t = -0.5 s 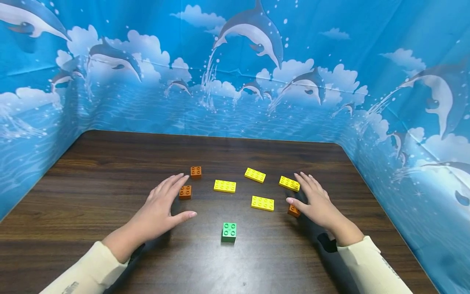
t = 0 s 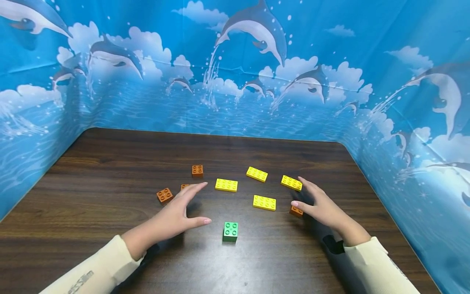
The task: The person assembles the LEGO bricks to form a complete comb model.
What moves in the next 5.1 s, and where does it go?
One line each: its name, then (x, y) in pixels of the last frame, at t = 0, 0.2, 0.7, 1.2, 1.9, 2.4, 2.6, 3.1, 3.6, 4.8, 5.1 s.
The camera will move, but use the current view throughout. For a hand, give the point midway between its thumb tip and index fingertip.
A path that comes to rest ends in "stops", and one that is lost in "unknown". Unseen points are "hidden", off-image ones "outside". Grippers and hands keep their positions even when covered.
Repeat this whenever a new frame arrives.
brown square brick: (296, 211) (296, 211) (296, 211) (296, 211) (296, 211) (296, 207) (294, 204) (283, 204) (265, 209) (238, 226) (234, 227)
left hand: (203, 201) (208, 203) (219, 215) (224, 224) (226, 228) (227, 231) (227, 231) (226, 232) stops
right hand: (291, 190) (291, 192) (289, 199) (289, 206) (291, 210) (290, 208) (289, 207) (277, 207) (259, 212) (231, 229) (228, 229)

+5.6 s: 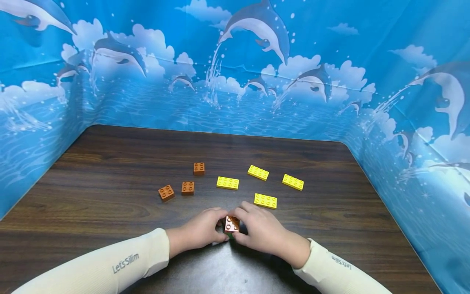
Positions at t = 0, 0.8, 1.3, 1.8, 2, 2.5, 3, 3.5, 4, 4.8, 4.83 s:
right hand: (226, 226) (226, 226) (226, 226) (226, 227) (226, 228) (227, 228) (227, 228) (227, 228) (230, 222) (250, 202) (251, 202)

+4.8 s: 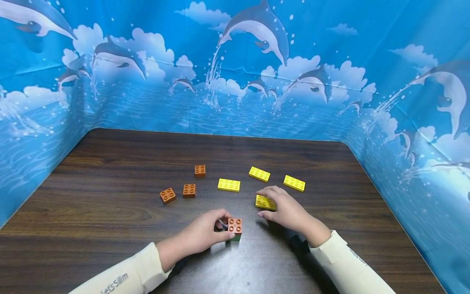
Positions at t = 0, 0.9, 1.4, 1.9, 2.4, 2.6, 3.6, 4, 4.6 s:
yellow flat rectangular brick: (267, 203) (267, 203) (267, 202) (265, 200) (259, 198) (257, 200) (248, 217) (245, 221) (243, 224)
right hand: (252, 204) (260, 203) (261, 205) (259, 203) (253, 201) (251, 203) (242, 220) (239, 224) (237, 227)

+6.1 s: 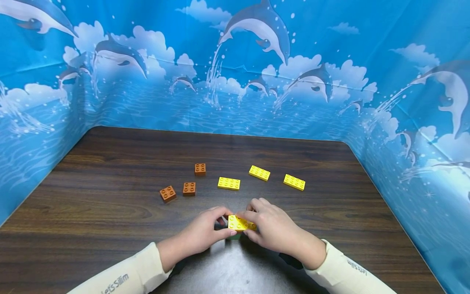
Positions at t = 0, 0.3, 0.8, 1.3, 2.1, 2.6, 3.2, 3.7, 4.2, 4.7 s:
left hand: (231, 226) (230, 226) (230, 227) (226, 218) (190, 180) (170, 173) (161, 179) (163, 188) (164, 192) (165, 194)

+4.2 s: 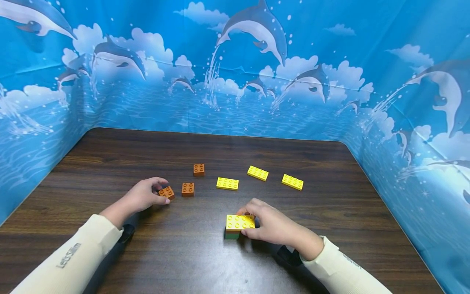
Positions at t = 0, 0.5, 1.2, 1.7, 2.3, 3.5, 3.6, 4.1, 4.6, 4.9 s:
brown square brick: (167, 194) (166, 194) (166, 194) (164, 187) (178, 186) (217, 205) (218, 207) (226, 215) (231, 218) (232, 219)
left hand: (163, 193) (164, 194) (161, 195) (161, 187) (175, 188) (211, 207) (214, 209) (221, 217) (225, 220) (227, 221)

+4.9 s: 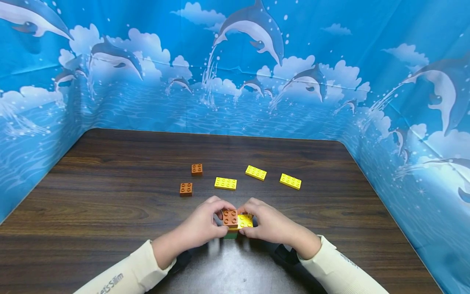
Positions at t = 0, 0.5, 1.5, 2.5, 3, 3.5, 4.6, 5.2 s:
right hand: (232, 224) (232, 224) (232, 221) (232, 222) (231, 221) (232, 216) (225, 177) (221, 182)

